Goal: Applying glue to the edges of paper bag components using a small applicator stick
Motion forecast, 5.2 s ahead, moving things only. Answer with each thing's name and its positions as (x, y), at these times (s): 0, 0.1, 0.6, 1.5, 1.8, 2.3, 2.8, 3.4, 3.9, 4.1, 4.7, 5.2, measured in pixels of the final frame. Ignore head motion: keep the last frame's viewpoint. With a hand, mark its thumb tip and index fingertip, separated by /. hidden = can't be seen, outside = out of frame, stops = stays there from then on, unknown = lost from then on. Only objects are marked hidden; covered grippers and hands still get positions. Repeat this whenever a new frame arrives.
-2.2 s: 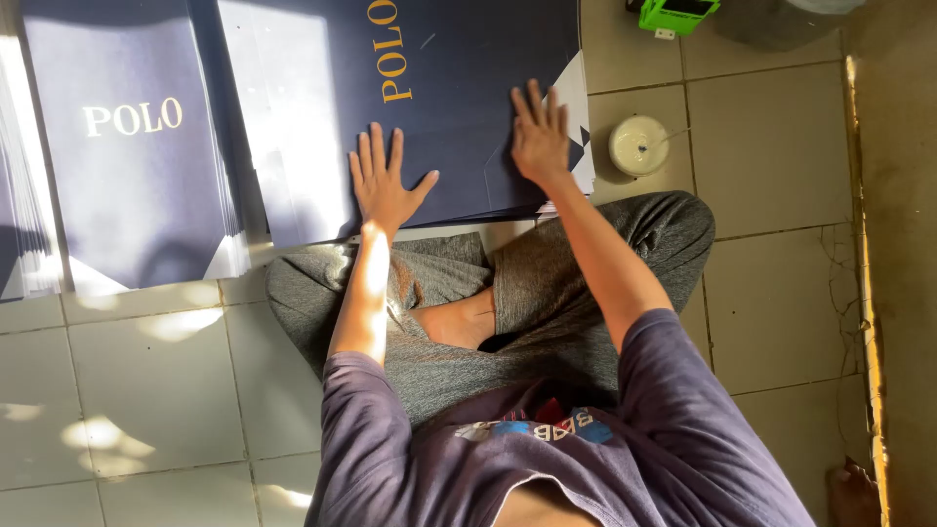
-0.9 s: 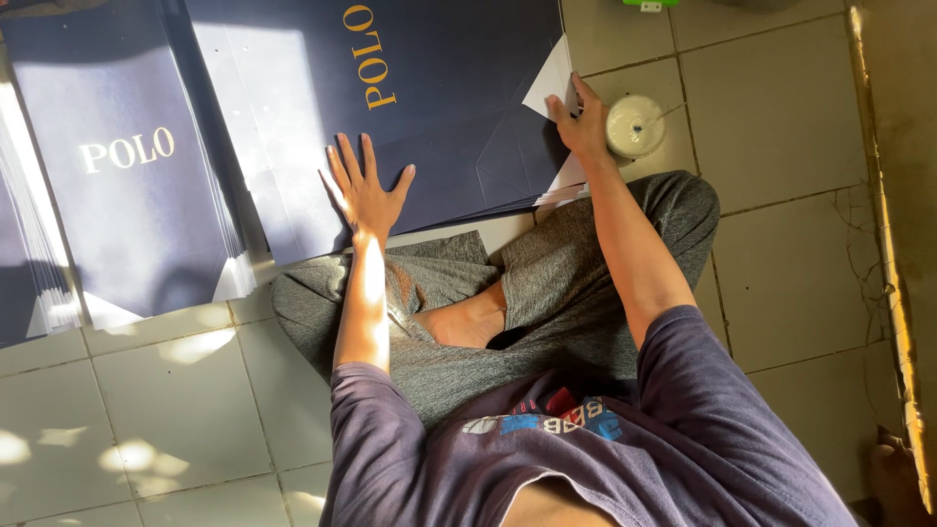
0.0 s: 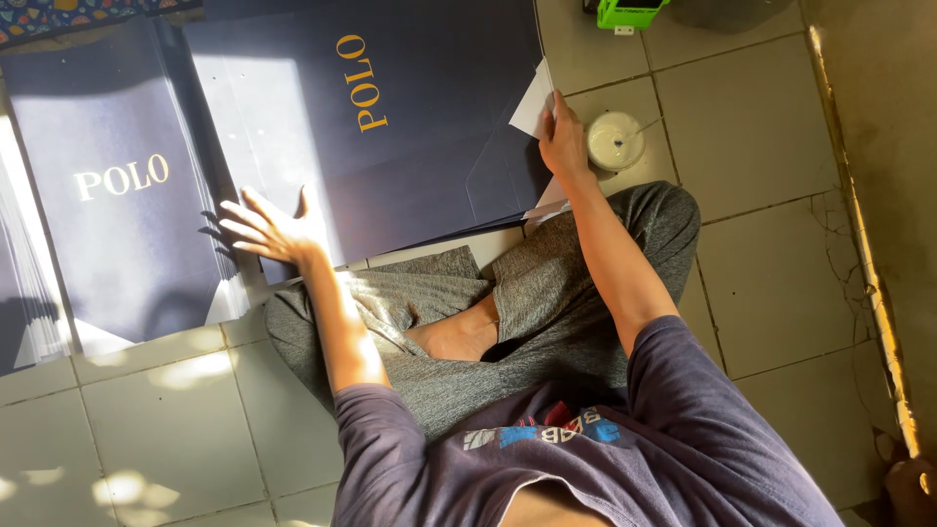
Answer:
navy POLO paper bag sheet: (378, 110) (379, 107) (406, 108) (405, 105) (385, 76) (398, 121) (422, 127) (425, 109) (392, 126) (394, 133) (402, 129) (411, 112)
left hand: (307, 184)/(241, 189) (305, 193)/(240, 191) (348, 189)/(293, 175) (269, 186)/(245, 182) (208, 153)/(207, 187) (279, 223)/(233, 192) (305, 232)/(280, 213) (296, 175)/(282, 167) (296, 212)/(274, 187) (287, 194)/(273, 191) (249, 187)/(247, 182) (258, 172)/(251, 172)
right hand: (546, 112)/(556, 90) (540, 117)/(553, 102) (574, 103)/(576, 87) (582, 83)/(592, 67) (591, 38)/(606, 58) (565, 118)/(571, 86) (563, 139)/(591, 112) (555, 111)/(566, 84) (503, 55)/(508, 63) (508, 61)/(510, 36) (528, 22)/(530, 16) (556, 43)/(557, 49)

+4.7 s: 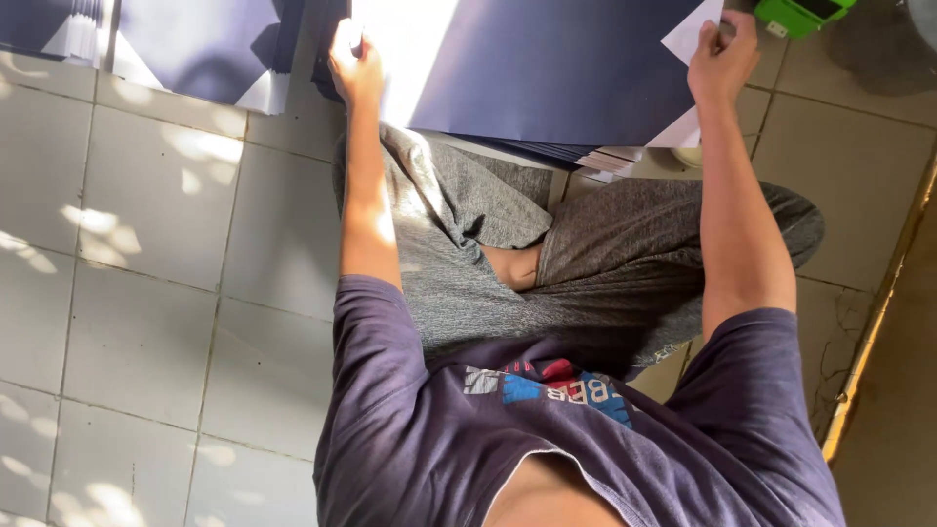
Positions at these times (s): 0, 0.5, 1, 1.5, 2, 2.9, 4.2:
navy POLO paper bag sheet: (534, 59) (551, 48) (569, 40) (581, 1) (567, 46) (568, 64) (587, 44)
left hand: (364, 33)/(365, 28) (376, 25)/(368, 22) outside (368, 4)/outside (414, 59)/(387, 61) (532, 123)/(541, 124) (433, 77)/(424, 62)
right hand: (712, 20)/(718, 15) (726, 55)/(723, 63) (752, 52)/(782, 28) (792, 38)/(787, 50) (621, 102)/(642, 60) (564, 128)/(568, 127) (543, 128)/(531, 112)

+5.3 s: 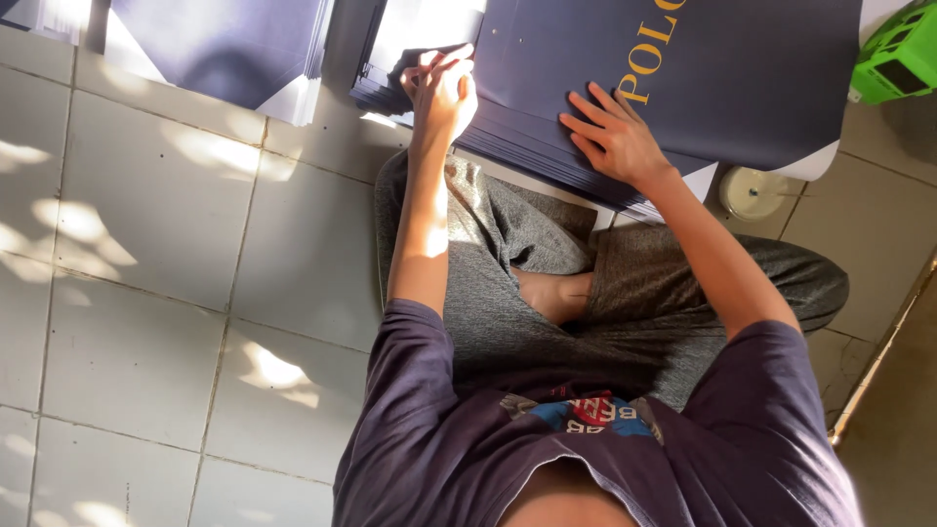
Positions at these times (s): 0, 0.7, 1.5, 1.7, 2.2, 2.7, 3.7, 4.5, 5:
navy POLO paper bag sheet: (659, 66) (656, 48) (645, 42) (642, 44) (640, 50) (653, 75) (580, 29) (579, 67) (586, 67)
left hand: (465, 80)/(476, 65) (468, 76)/(474, 48) (428, 58)/(432, 22) (427, 82)/(436, 39) (442, 60)/(428, 44) (448, 62)/(427, 44) (489, 73)/(471, 42) (495, 84)/(472, 45) (526, 103)/(506, 57)
right hand: (572, 135)/(561, 117) (493, 112)/(480, 84) (453, 95)/(443, 59) (450, 96)/(431, 53) (463, 98)/(452, 73) (598, 163)/(589, 149) (527, 105)/(498, 86) (673, 191)/(659, 168) (646, 166)/(650, 149)

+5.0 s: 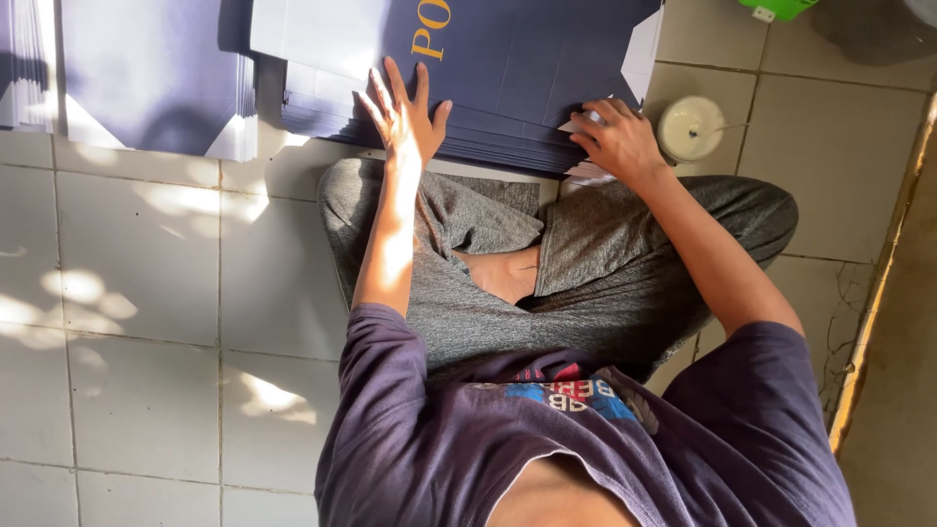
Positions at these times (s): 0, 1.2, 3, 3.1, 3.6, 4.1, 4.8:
navy POLO paper bag sheet: (468, 51) (461, 103) (142, 125) stops
navy POLO paper bag sheet: hidden hidden hidden outside (538, 30) (529, 41) (530, 51)
left hand: (449, 100)/(421, 62) (390, 170)/(366, 151) (399, 108)/(352, 63) (405, 88)/(351, 48) (446, 113)/(436, 72) (449, 127)/(451, 84) (417, 131)/(436, 117)
right hand: (573, 132)/(573, 116) (481, 126)/(471, 86) unknown

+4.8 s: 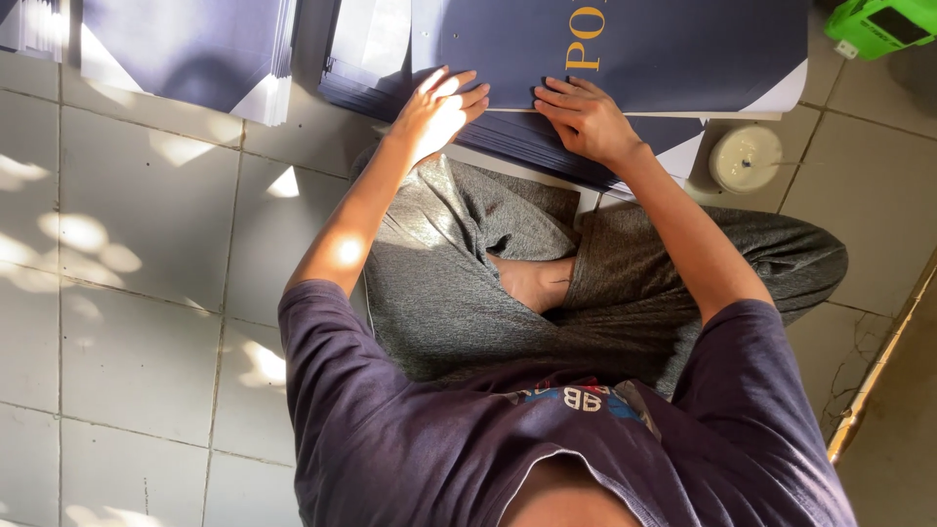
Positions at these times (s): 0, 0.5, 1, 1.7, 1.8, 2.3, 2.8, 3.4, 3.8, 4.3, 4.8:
navy POLO paper bag sheet: (603, 47) (608, 51) (610, 44) (613, 38) (600, 37) (609, 34) (612, 29) (618, 18) (614, 20) (619, 20) (619, 6)
left hand: (465, 113)/(487, 101) (440, 150)/(481, 106) (441, 144)/(480, 103) (454, 121)/(492, 103) (437, 107)/(465, 88) (404, 57)/(405, 30) (410, 43)/(398, 33) (423, 49)/(413, 31) (404, 57)/(411, 44) (410, 49)/(409, 38) (412, 38)/(407, 23)
right hand: (546, 111)/(533, 104) (512, 126)/(498, 112) (573, 131)/(560, 117) (512, 129)/(495, 114) (493, 119)/(478, 103) (503, 97)/(487, 83) (474, 82)/(458, 65) (443, 66)/(426, 57) (474, 79)/(456, 67) (529, 90)/(514, 78) (450, 68)/(426, 62)

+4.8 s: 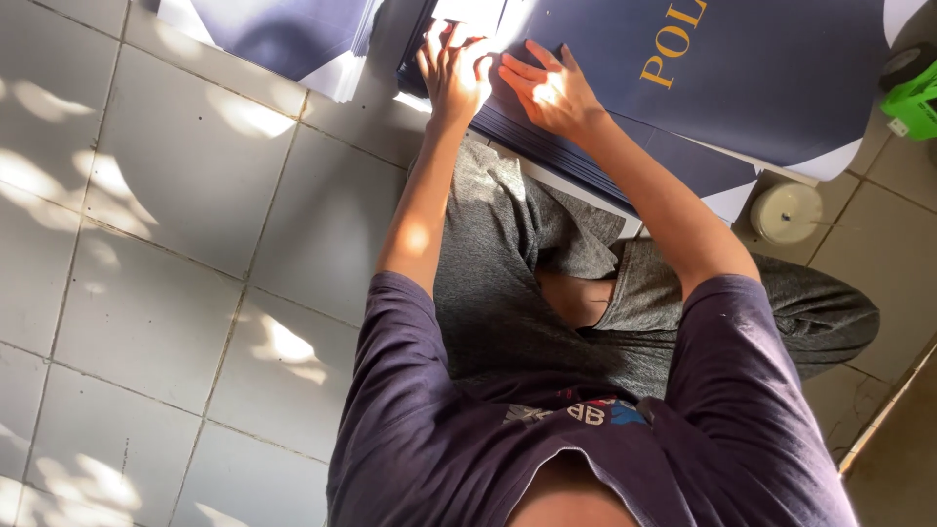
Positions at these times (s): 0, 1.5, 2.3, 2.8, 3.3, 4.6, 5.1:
navy POLO paper bag sheet: (695, 62) (602, 50) (591, 58) (595, 63) (589, 62) (574, 51) (555, 46)
left hand: (484, 53)/(485, 39) (532, 66)/(523, 38) (523, 50)/(524, 49) (551, 71)/(539, 54) (550, 71)/(534, 56) (509, 91)/(495, 38) (513, 93)/(472, 84)
right hand: (516, 89)/(492, 79) (643, 149)/(646, 124) (664, 178)/(655, 158) (678, 199)/(672, 168) (605, 147)/(597, 123) (690, 173)/(690, 175) (681, 148)/(692, 135)

